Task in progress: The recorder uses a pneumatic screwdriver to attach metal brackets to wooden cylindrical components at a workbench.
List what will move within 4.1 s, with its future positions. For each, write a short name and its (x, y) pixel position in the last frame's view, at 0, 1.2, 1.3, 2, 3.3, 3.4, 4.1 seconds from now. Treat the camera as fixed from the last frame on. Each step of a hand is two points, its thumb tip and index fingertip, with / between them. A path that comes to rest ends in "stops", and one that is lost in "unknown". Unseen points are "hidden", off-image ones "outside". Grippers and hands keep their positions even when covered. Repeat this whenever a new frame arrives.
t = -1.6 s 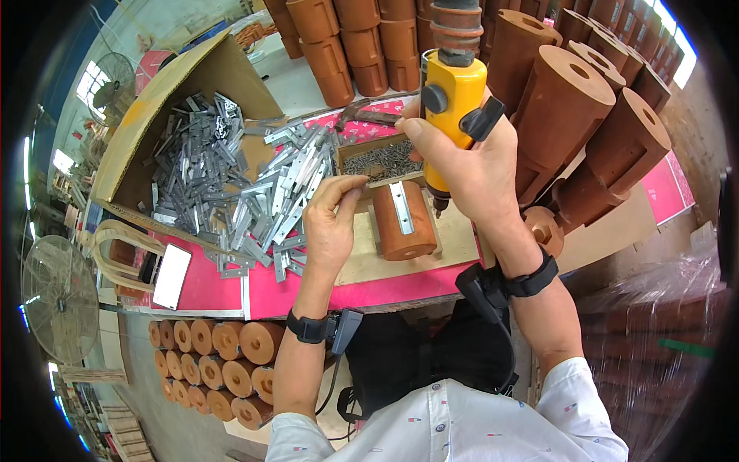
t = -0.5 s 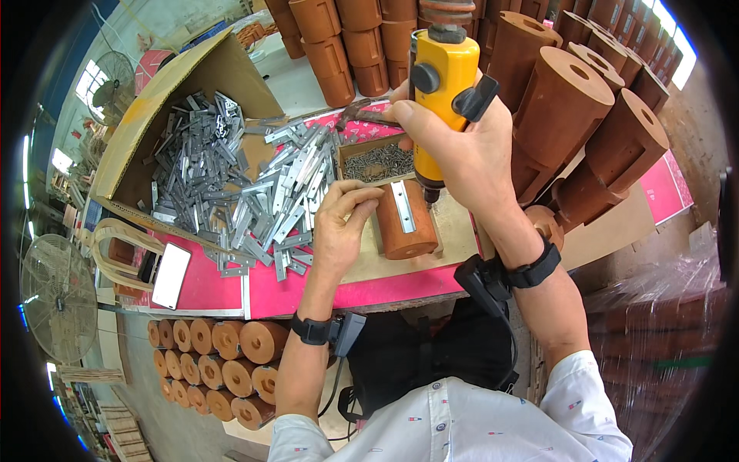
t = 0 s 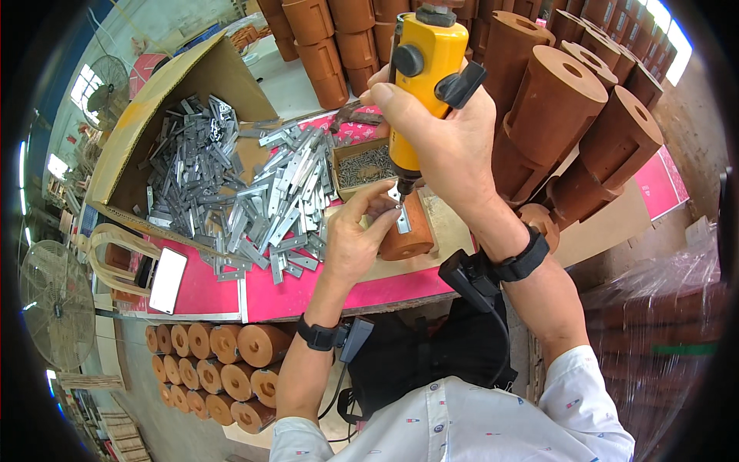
yellow pneumatic screwdriver: (425, 74) (384, 83) (384, 84) (372, 91) (385, 88) (384, 89) (393, 86)
left hand: (394, 213)/(390, 181) (387, 198)/(386, 179) (387, 199)/(386, 179) (385, 199)/(384, 183) (394, 209)/(386, 182) (394, 206)/(386, 181) (391, 199)/(386, 177)
right hand: (374, 97)/(389, 74) (352, 103)/(369, 61) (352, 103)/(369, 61) (340, 111)/(361, 74) (349, 111)/(370, 64) (349, 110)/(371, 64) (355, 107)/(378, 65)

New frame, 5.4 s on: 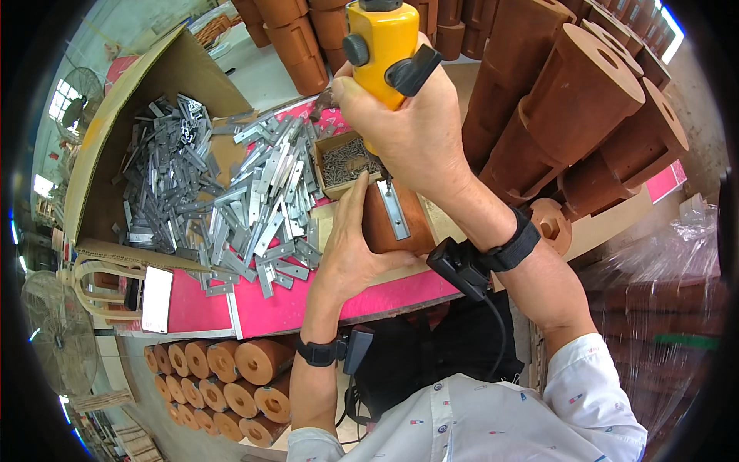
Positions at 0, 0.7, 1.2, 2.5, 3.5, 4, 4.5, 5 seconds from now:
yellow pneumatic screwdriver: (383, 62) (381, 66) (384, 67) (376, 74) (433, 67) (432, 71) (437, 72) (424, 72)
brown wooden cylinder: (397, 222) (398, 222) (400, 224) (398, 222) (412, 237) stops
left hand: (418, 263)/(363, 173) (415, 263)/(366, 173) (414, 263)/(381, 182) (416, 264)/(369, 174) (356, 163)/(357, 156) (354, 160)/(356, 156) (361, 190)/(357, 176) (363, 233)/(360, 203)
right hand: (334, 95)/(361, 45) (336, 95)/(365, 45) (338, 96)/(364, 46) (331, 106)/(356, 57) (378, 92)/(404, 39) (381, 97)/(409, 41) (386, 100)/(405, 50) (367, 113)/(380, 60)

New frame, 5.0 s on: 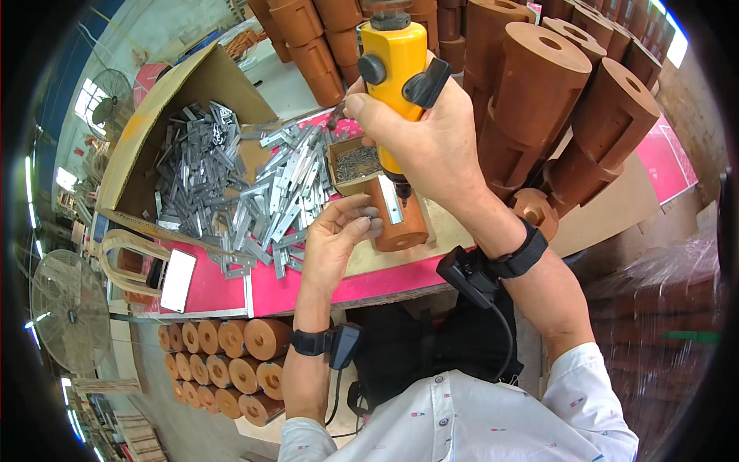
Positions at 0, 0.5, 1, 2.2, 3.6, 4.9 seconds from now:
yellow pneumatic screwdriver: (394, 79) (374, 79) (371, 82) (363, 96) (373, 109) (442, 129)
small screw: (374, 219) (376, 217) (389, 214) hidden hidden hidden
left hand: (366, 221)/(365, 196) (375, 222)/(365, 192) (387, 219)/(376, 194) (387, 213)/(382, 192) (411, 246)/(378, 176) (397, 252)/(371, 181)
right hand: (350, 109)/(364, 72) (326, 115)/(344, 86) (325, 119)/(341, 84) (333, 127)/(349, 77) (340, 139)/(358, 88) (401, 157)/(413, 104)

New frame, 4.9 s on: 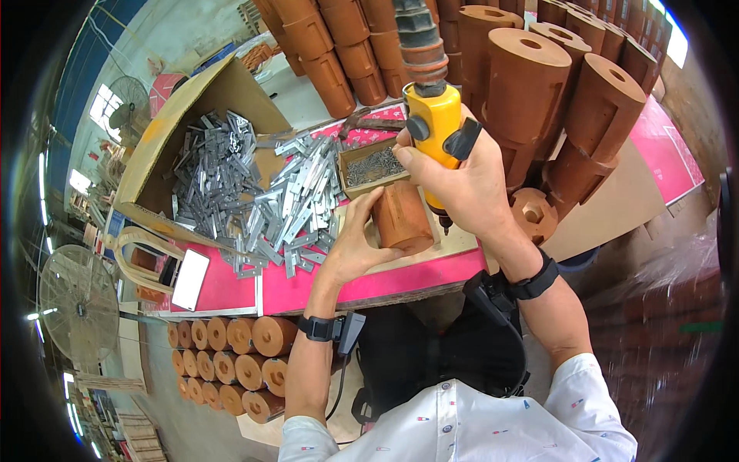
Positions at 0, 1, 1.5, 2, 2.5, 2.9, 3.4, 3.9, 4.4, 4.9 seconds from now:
yellow pneumatic screwdriver: (436, 132) (439, 133) (432, 126) (431, 128) (427, 127) (421, 127) (398, 140) (399, 139) (427, 123) (442, 119)
flat metal bracket: hidden hidden (376, 179) (390, 177) (396, 193) (395, 194) (397, 204) (400, 215) (398, 205) (398, 205)
left hand: (403, 255)/(378, 187) (313, 195)/(306, 188) (362, 164)/(361, 156) (392, 168)/(390, 155) (398, 188)/(393, 173) (397, 191)/(394, 172) (402, 190)/(397, 163) (397, 199)/(397, 183) (378, 171)/(377, 161) (387, 174)/(387, 170)
right hand: (399, 157)/(411, 111) (404, 158)/(414, 113) (397, 151)/(408, 113) (393, 152)/(404, 113) (390, 153)/(402, 117) (386, 151)/(397, 118) (362, 168)/(371, 128) (362, 164)/(375, 130) (387, 148)/(396, 109) (403, 142)/(412, 105)

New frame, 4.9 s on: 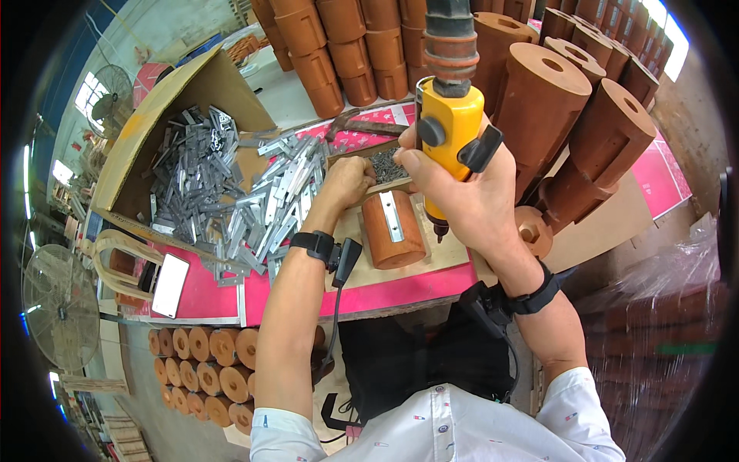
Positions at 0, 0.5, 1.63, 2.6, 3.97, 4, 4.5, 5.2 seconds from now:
yellow pneumatic screwdriver: (448, 136) (436, 118) (432, 119) (393, 85) (369, 96) (369, 96) (368, 99) (364, 109)
small screw: hidden hidden (382, 187) (385, 210) stops
left hand: (372, 180)/(372, 176) (363, 176)/(366, 170) (381, 186)/(384, 181) (383, 217)/(375, 194) (380, 209)/(375, 196) (380, 209)/(375, 196) (381, 210)/(377, 198) (413, 269)/(366, 188)
right hand: (404, 160)/(414, 118) (394, 143)/(404, 110) (386, 145)/(399, 111) (343, 109)/(359, 87) (333, 119)/(352, 80) (332, 119)/(352, 81) (333, 124)/(353, 81) (327, 136)/(348, 84)

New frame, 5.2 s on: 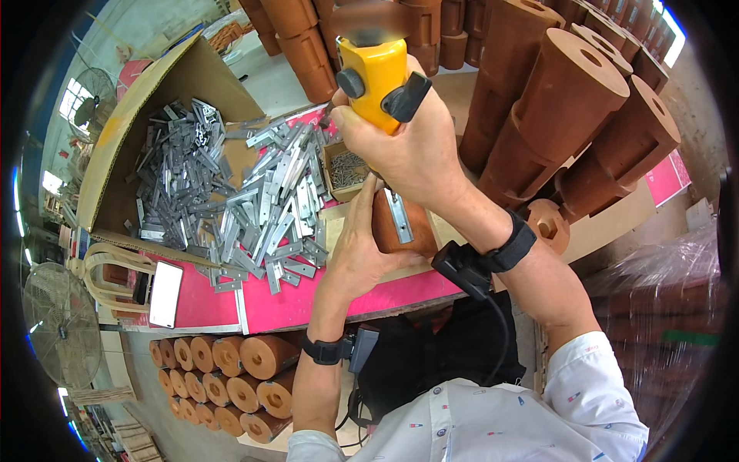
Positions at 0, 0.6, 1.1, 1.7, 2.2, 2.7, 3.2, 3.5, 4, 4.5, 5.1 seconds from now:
yellow pneumatic screwdriver: (376, 90) (383, 95) (428, 73) (449, 82) (452, 88) (441, 75) (424, 81) (414, 85) (401, 91) (392, 102) (392, 111)
brown wooden cylinder: (403, 226) (404, 225) (415, 244) stops
small screw: hidden hidden hidden hidden hidden (377, 203) (401, 219) (400, 219) (399, 218) (399, 220) hidden
left hand: (426, 263)/(372, 176) (425, 260)/(371, 172) (359, 173)/(354, 160) (363, 170)/(362, 168) (359, 162)/(360, 156) (375, 207)/(378, 194) (397, 228)/(391, 193) (397, 227)/(390, 196) (392, 226)/(386, 200) (394, 226)/(388, 207) (419, 263)/(392, 189)
right hand: (334, 122)/(357, 61) (343, 122)/(365, 69) (377, 99)/(393, 63) (397, 105)/(413, 70) (399, 109)/(415, 73) (382, 101)/(400, 68) unknown

